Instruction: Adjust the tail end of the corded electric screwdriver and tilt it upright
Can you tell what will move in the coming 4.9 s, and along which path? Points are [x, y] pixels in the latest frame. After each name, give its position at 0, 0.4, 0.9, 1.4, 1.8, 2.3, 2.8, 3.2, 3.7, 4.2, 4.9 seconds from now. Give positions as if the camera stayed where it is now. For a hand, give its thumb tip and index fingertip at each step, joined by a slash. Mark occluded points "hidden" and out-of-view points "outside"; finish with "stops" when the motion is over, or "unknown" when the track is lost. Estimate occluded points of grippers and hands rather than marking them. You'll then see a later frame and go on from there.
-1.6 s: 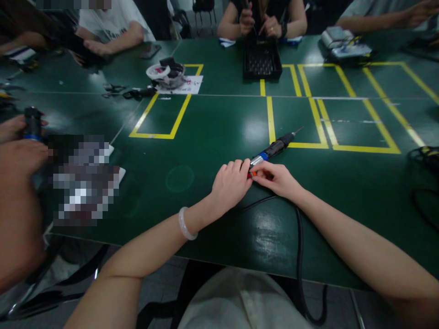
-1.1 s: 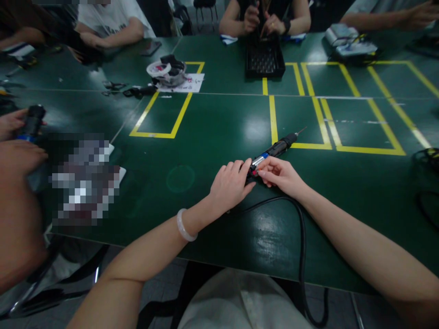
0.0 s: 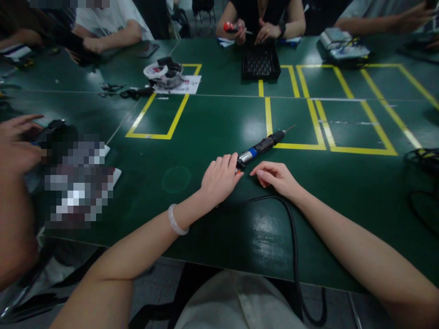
black and blue corded electric screwdriver: [249, 154] [193, 130] [145, 119] [146, 119] [153, 124] [210, 144] [257, 163] [256, 162] [256, 162] [257, 164] [228, 146]
left hand: [239, 173]/[236, 155] [193, 146]/[183, 135] [151, 130]/[136, 128] [156, 127]/[138, 129] [158, 136]/[147, 134] [208, 159]/[201, 151] [246, 182]/[244, 165] [248, 185]/[244, 164] [248, 188]/[244, 164] [252, 186]/[244, 164] [221, 163]/[217, 147]
right hand: [255, 171]/[252, 177] [254, 174]/[251, 179] [253, 175]/[250, 180] [252, 176]/[250, 180] [252, 177]/[249, 181] [251, 178]/[251, 182] [249, 185]/[246, 180] [252, 172]/[255, 173] [250, 183]/[252, 178] [249, 186]/[249, 188] [254, 172]/[252, 178]

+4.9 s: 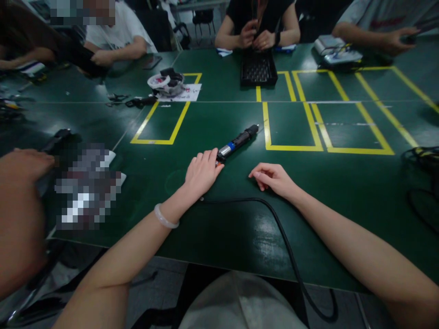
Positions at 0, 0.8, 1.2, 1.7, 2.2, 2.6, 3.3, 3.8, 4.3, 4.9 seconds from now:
black and blue corded electric screwdriver: [228, 149] [149, 123] [150, 123] [155, 126] [190, 140] [238, 157] [253, 162] stops
left hand: [221, 165]/[216, 150] [155, 128]/[141, 129] [156, 131]/[140, 130] [157, 138]/[147, 134] [190, 155]/[182, 146] [230, 174]/[228, 159] [245, 185]/[241, 163] [247, 186]/[241, 163] [249, 186]/[241, 163] [243, 179]/[239, 161]
right hand: [252, 173]/[251, 179] [251, 173]/[250, 179] [250, 175]/[249, 180] [250, 176]/[248, 180] [250, 177]/[248, 181] [247, 182]/[242, 174] [248, 173]/[252, 174] [248, 187]/[246, 186] [247, 188]/[243, 187] [250, 179]/[248, 175]

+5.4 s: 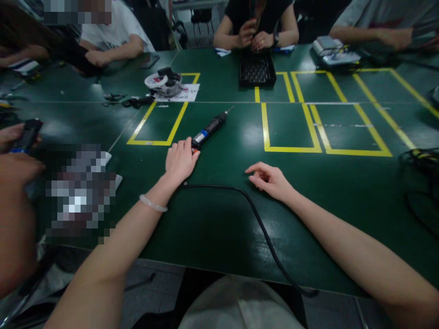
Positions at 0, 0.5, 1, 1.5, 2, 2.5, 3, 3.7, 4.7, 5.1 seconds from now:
black and blue corded electric screwdriver: [201, 136] [150, 123] [152, 125] [175, 135] [246, 160] [256, 162] [257, 164] [257, 164] [240, 157] [178, 130]
left hand: [198, 152]/[190, 139] [154, 136]/[143, 132] [155, 135]/[143, 132] [177, 148]/[168, 143] [237, 175]/[234, 163] [249, 185]/[245, 165] [250, 192]/[245, 163] [250, 184]/[246, 165] [233, 177]/[230, 160] [181, 148]/[169, 139]
right hand: [249, 179]/[246, 175] [248, 179]/[245, 180] [248, 178]/[246, 181] [248, 179]/[246, 182] [246, 184]/[242, 175] [249, 173]/[254, 175] [247, 189]/[248, 188] [255, 172]/[251, 179] [259, 165]/[255, 174] [256, 167]/[254, 176]

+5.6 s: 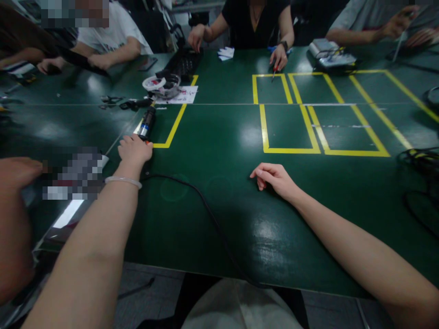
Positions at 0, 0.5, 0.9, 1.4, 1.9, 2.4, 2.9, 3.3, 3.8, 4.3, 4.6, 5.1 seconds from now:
black and blue corded electric screwdriver: [144, 131] [144, 131] [143, 131] [157, 139] [232, 163] [250, 165] [250, 166] [249, 166] [250, 165] [249, 165] [244, 163] [186, 135]
left hand: [151, 142]/[134, 138] [151, 143]/[133, 139] [153, 143]/[133, 139] [163, 151]/[151, 150] [227, 179]/[221, 170] [245, 190]/[241, 167] [244, 190]/[241, 167] [243, 191]/[241, 167] [242, 192]/[240, 167] [245, 186]/[241, 169] [238, 181]/[234, 165] [187, 150]/[176, 142]
right hand: [254, 171]/[252, 179] [254, 172]/[252, 179] [253, 172]/[251, 179] [251, 173]/[249, 181] [247, 183]/[244, 179] [246, 180]/[250, 181] [246, 183]/[248, 180] [246, 189]/[245, 187] [245, 194]/[242, 191] [252, 181]/[245, 178] [254, 174]/[252, 178] [253, 176]/[251, 180]

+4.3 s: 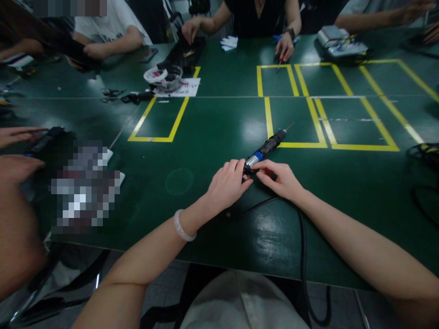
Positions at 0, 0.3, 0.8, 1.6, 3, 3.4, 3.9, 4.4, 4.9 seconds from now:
black and blue corded electric screwdriver: [254, 159] [249, 156] [189, 129] [146, 123] [253, 156] stops
left hand: [250, 180]/[245, 163] [242, 175]/[239, 159] [191, 144]/[180, 136] [157, 130]/[137, 132] [246, 174]/[241, 159] [250, 181]/[245, 159] [249, 182]/[245, 160] [248, 182]/[245, 160] [253, 185]/[245, 160]
right hand: [257, 175]/[250, 172] [259, 168]/[257, 172] [258, 170]/[256, 174] [257, 171]/[255, 175] [254, 177]/[248, 170] [253, 171]/[258, 172] [253, 173]/[256, 172] [253, 182]/[251, 182] [252, 183]/[255, 187]

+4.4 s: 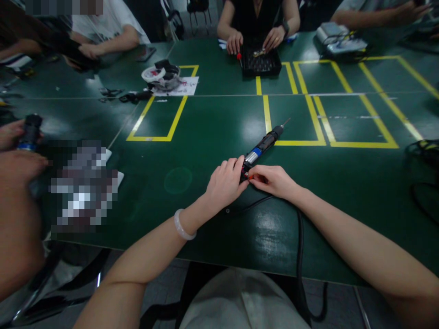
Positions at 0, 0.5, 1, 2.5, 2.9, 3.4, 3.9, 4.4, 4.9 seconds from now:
black and blue corded electric screwdriver: [253, 155] [254, 155] [254, 155] [144, 120] [143, 119] [154, 125] [212, 143] [256, 155] [256, 154]
left hand: [246, 181]/[243, 158] [252, 183]/[243, 159] [249, 177]/[242, 159] [149, 132]/[134, 129] [152, 134]/[134, 130] [159, 136]/[147, 135] [211, 159]/[203, 152] [249, 175]/[246, 158] [248, 177]/[246, 157]
right hand: [251, 181]/[249, 180] [250, 181]/[254, 186] [253, 174]/[251, 172] [255, 168]/[254, 172] [254, 169]/[253, 173] [252, 170]/[252, 173] [253, 171]/[252, 173] [251, 173]/[251, 171] [253, 168]/[256, 169]

